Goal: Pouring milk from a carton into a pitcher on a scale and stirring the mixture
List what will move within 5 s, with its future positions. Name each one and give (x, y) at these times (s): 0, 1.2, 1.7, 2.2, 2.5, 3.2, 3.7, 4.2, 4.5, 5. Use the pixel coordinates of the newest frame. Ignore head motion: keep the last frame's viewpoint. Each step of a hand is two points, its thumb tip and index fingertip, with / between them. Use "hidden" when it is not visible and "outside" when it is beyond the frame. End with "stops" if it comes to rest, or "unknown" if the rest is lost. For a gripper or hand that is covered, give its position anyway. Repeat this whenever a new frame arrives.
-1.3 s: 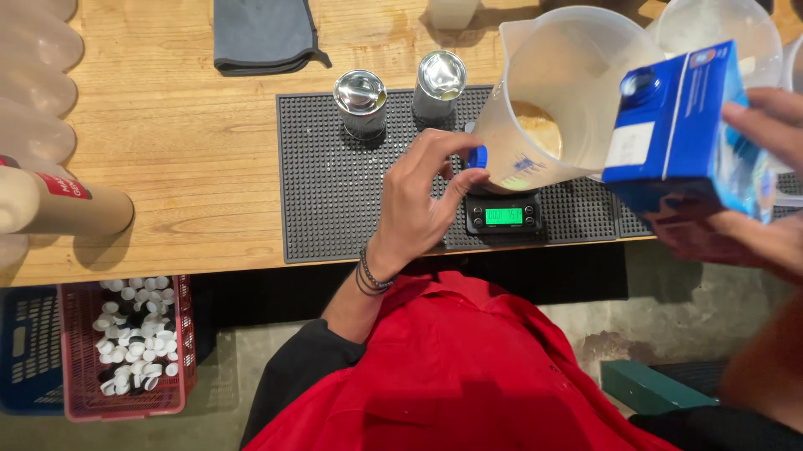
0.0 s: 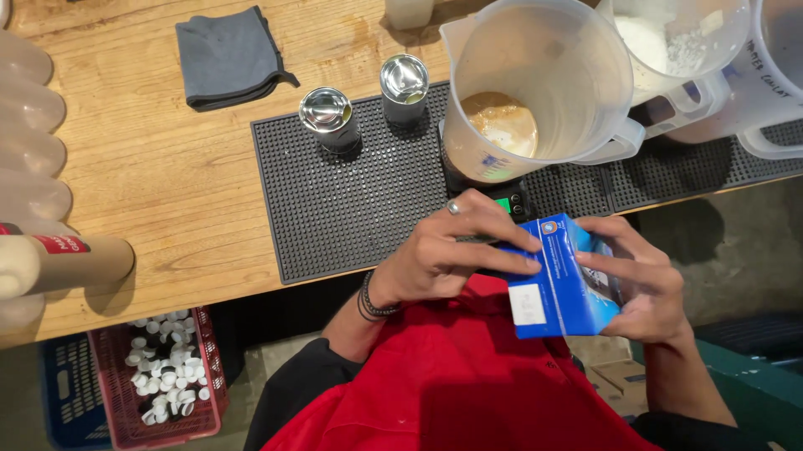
blue milk carton: (562, 276) (594, 403) hidden hidden hidden hidden hidden hidden hidden hidden
blue milk carton: hidden hidden outside outside outside outside outside (750, 272) (689, 292) (617, 313)
left hand: (488, 265)/(532, 268) (614, 323)/(625, 310) (686, 235)/(695, 220) (800, 206)/outside outside outside outside (714, 244)/(741, 232) (650, 266)/(676, 251) (562, 277)/(593, 268)
right hand: (581, 325)/(580, 256) (596, 389)/(630, 399) (678, 227)/(708, 212) outside outside outside outside (778, 304)/(750, 232) (718, 325)/(692, 251) (647, 340)/(615, 268)

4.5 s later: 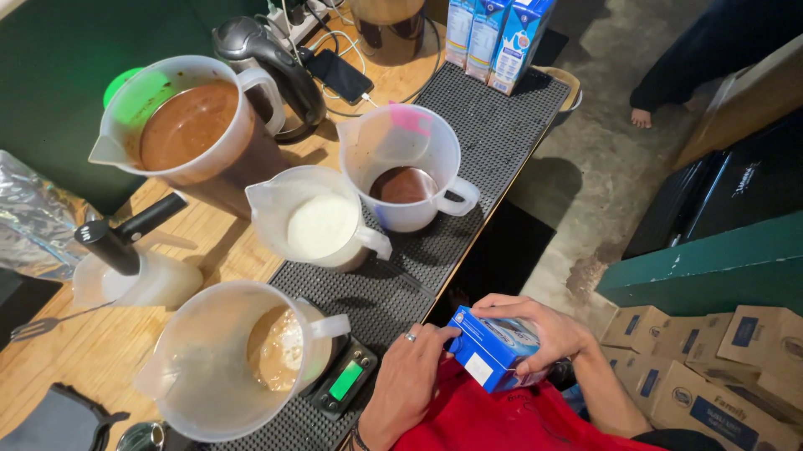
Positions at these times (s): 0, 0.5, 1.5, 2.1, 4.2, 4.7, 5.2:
blue milk carton: (496, 350) (468, 408) (436, 413) (420, 423) hidden (359, 266) (362, 264)
left hand: (452, 359)/(457, 333) (409, 416)/(424, 389) (395, 422)/(395, 401) (394, 421)/(364, 430) (303, 435)/(291, 427) (299, 440)/(284, 428) (300, 440)/(283, 428)
right hand: (520, 373)/(472, 316) (485, 434)/(437, 375) (453, 450)/(413, 381) outside/(396, 402) unknown

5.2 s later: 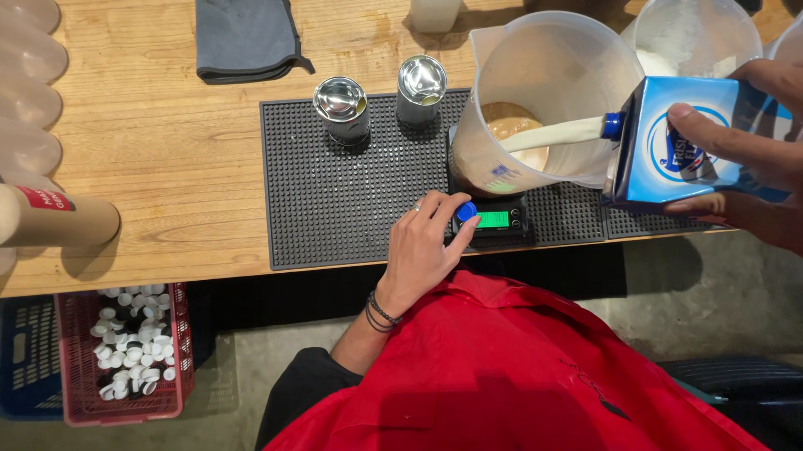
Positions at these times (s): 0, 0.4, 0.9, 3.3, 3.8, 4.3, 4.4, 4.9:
blue milk carton: (700, 144) (704, 139) hidden (722, 111) (722, 109) (714, 127) (709, 133) (697, 135)
blue screw cap: (465, 212) (464, 210) (434, 211) stops
left hand: (474, 219)/(465, 198) (472, 217)/(464, 197) (438, 217)/(433, 201) unknown
right hand: (707, 199)/(684, 102) (685, 127)/(722, 81) unknown

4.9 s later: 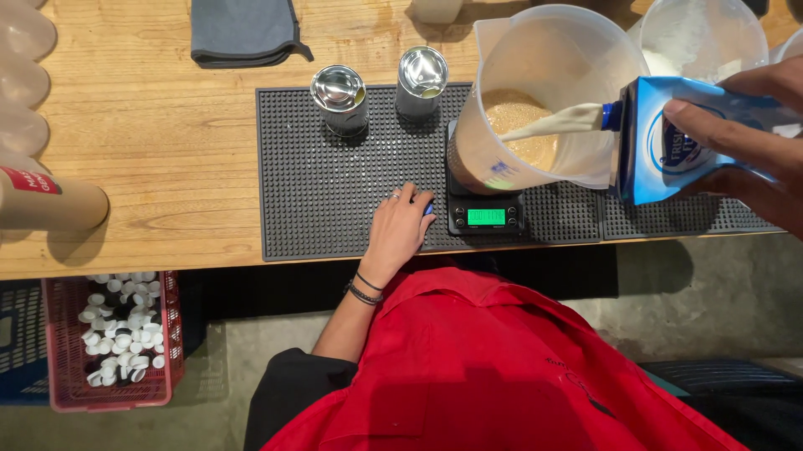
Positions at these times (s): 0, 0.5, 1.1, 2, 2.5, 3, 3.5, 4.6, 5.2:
blue milk carton: (703, 138) (700, 135) (705, 128) outside outside outside (791, 162) (629, 279) (767, 226)
blue screw cap: (428, 208) (433, 203) (460, 200) (512, 221) (512, 221) (518, 220) (518, 212) (547, 227) (529, 229)
left hand: (433, 215)/(428, 197) (441, 208)/(434, 196) (469, 207)/(458, 190) (516, 231)/(509, 214) (518, 230)/(513, 212) (521, 228)/(516, 212) (519, 220)/(519, 203) (556, 240)/(568, 221) (526, 236)/(534, 216)
right hand: (710, 184)/(678, 105) (704, 179)/(672, 115) (702, 166)/(675, 111) (695, 160)/(677, 131) (696, 158)/(686, 139) (692, 164)/(690, 127) (671, 201)/(691, 134) (597, 315)/(620, 257) (660, 243)/(704, 177)

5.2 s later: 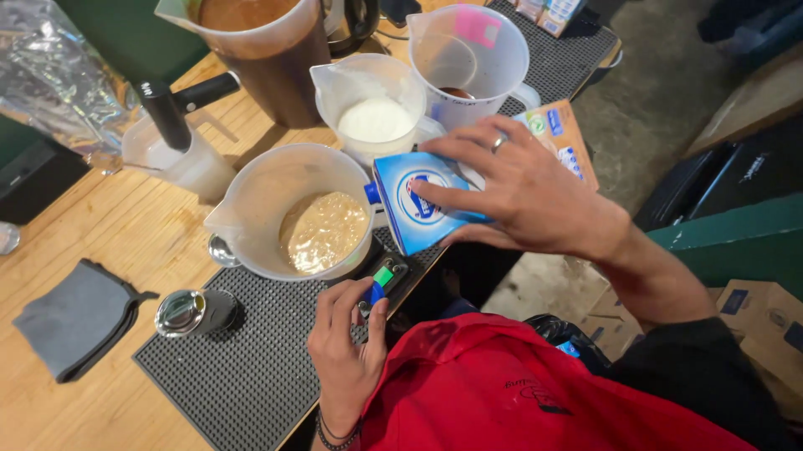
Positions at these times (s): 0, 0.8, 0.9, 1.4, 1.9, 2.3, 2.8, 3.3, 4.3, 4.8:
blue milk carton: (477, 182) (395, 140) (391, 143) (380, 171) (337, 165) (323, 145) (311, 137) (332, 154) (380, 178) hidden
blue screw cap: (375, 294) (333, 324) (336, 325) (328, 313) (313, 303) (297, 287) (263, 256) (265, 233) hidden hidden
left hand: (379, 300)/(370, 283) (345, 328)/(329, 314) (346, 327)/(330, 314) (339, 317)/(323, 302) (324, 302)/(308, 294) (310, 286)/(288, 278) (278, 259)/(257, 251) (279, 237)/(254, 225) (306, 262)/(328, 232) (277, 340)/(263, 332)
right hand: (441, 240)/(417, 187) (429, 192)/(369, 179) (423, 191)/(378, 179) (375, 195)/(363, 176) (350, 193)/(323, 194) (364, 168)/(307, 184) (362, 169)/(288, 148) (375, 189)/(310, 175) (451, 191)/(369, 171) unknown

